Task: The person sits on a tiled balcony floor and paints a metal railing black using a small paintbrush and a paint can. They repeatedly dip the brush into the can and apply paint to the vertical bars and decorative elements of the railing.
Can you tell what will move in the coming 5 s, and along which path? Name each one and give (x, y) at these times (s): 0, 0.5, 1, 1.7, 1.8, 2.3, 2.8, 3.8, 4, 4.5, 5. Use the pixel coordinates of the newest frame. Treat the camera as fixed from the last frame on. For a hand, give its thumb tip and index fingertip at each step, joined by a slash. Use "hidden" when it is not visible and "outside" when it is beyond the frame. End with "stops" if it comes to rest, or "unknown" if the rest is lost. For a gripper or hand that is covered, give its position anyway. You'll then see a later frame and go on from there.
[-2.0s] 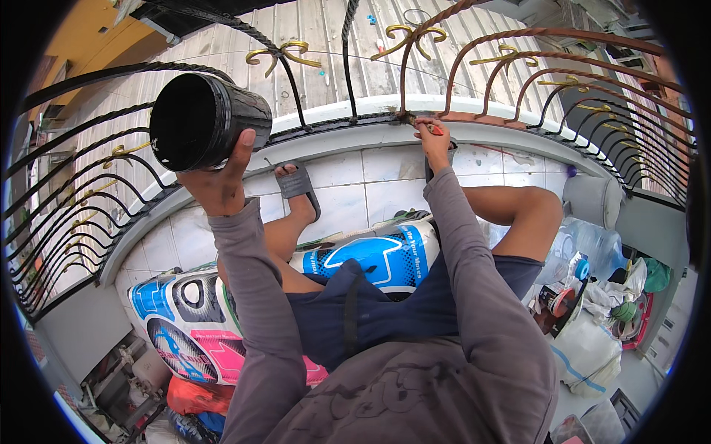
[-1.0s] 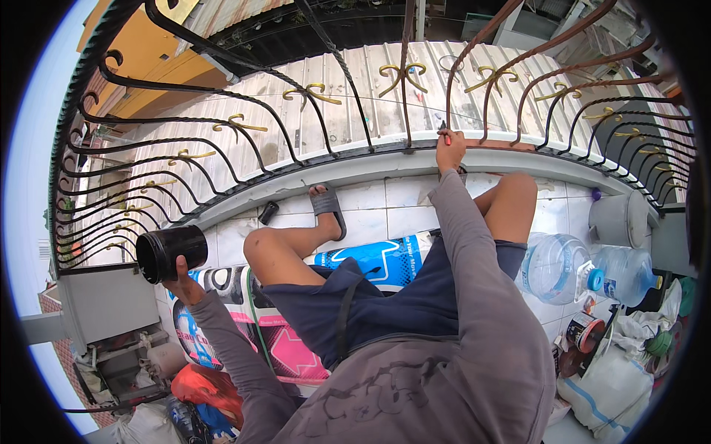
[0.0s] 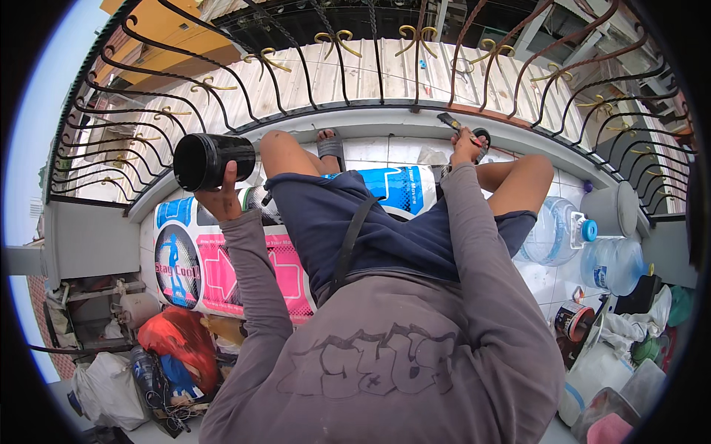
black paint can: (213, 161) (237, 133) (267, 99) (278, 82) (280, 80) (283, 75) (284, 74) (385, 89) (378, 90) (391, 95) (394, 97)
small red-handled paintbrush: (459, 128) (448, 126) (392, 125) (411, 130) (416, 128) (449, 131) (451, 130) (488, 39) (483, 47) (443, 68) (414, 89)
left hand: (230, 162)/(200, 151) (257, 133)/(233, 122) (285, 111)/(254, 91) (291, 84)/(256, 73) (294, 82)/(261, 72) (296, 73)/(266, 65) (298, 74)/(267, 65) (394, 114)/(370, 73) (391, 115)/(369, 75) (396, 118)/(380, 75) (403, 120)/(389, 76)
right hand: (460, 126)/(462, 126) (449, 123)/(453, 127) (394, 123)/(395, 124) (413, 125)/(413, 126) (419, 124)/(418, 126) (452, 129)/(450, 132) (453, 129)/(452, 131) (507, 39)/(501, 43) (498, 41)/(493, 46) (436, 69)/(440, 63) (414, 92)/(409, 83)

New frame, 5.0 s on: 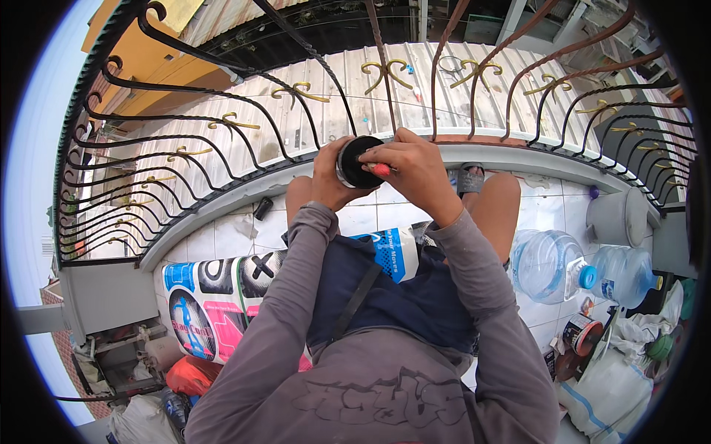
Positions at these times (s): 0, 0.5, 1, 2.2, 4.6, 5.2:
black paint can: (361, 162) (366, 163) (369, 165) (380, 150) (363, 145) (358, 142)
small red-handled paintbrush: (374, 168) (372, 165) (373, 165) (426, 124) (410, 129) (409, 119)
left hand: (375, 186)/(352, 139) (377, 185)/(356, 141) (379, 188)/(359, 142) (391, 177)/(362, 132) (372, 168)/(331, 132) (379, 167)/(339, 129)
right hand: (375, 170)/(368, 160) (374, 165)/(366, 160) (374, 168)/(370, 161) (430, 110)/(435, 118) (392, 114)/(396, 123) (427, 116)/(428, 121)

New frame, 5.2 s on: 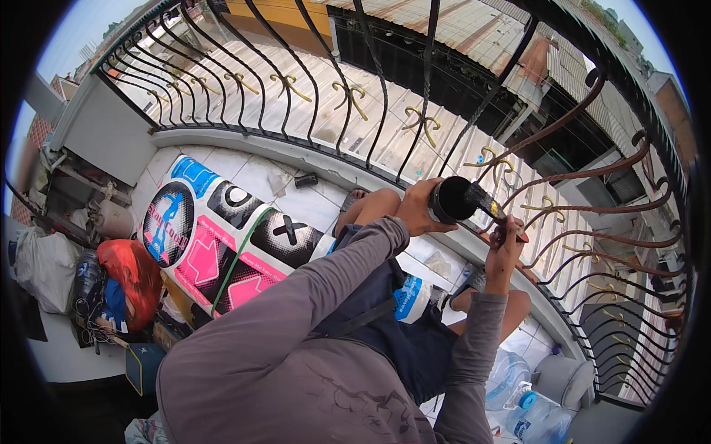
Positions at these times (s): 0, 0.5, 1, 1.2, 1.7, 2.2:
black paint can: (452, 200) (453, 200) (454, 198) (455, 196) (389, 148) (255, 129)
small red-handled paintbrush: (497, 212) (499, 216) (501, 213) (501, 211) (507, 202) (401, 156)
left hand: (452, 228)/(446, 180) (453, 227)/(447, 181) (454, 225)/(446, 179) (455, 224)/(445, 176) (399, 180)/(375, 134) (266, 144)/(247, 125)
right hand: (510, 219)/(507, 222) (512, 219)/(510, 222) (514, 218)/(510, 220) (516, 220)/(511, 216) (516, 221)/(512, 215) (408, 153)/(412, 152)

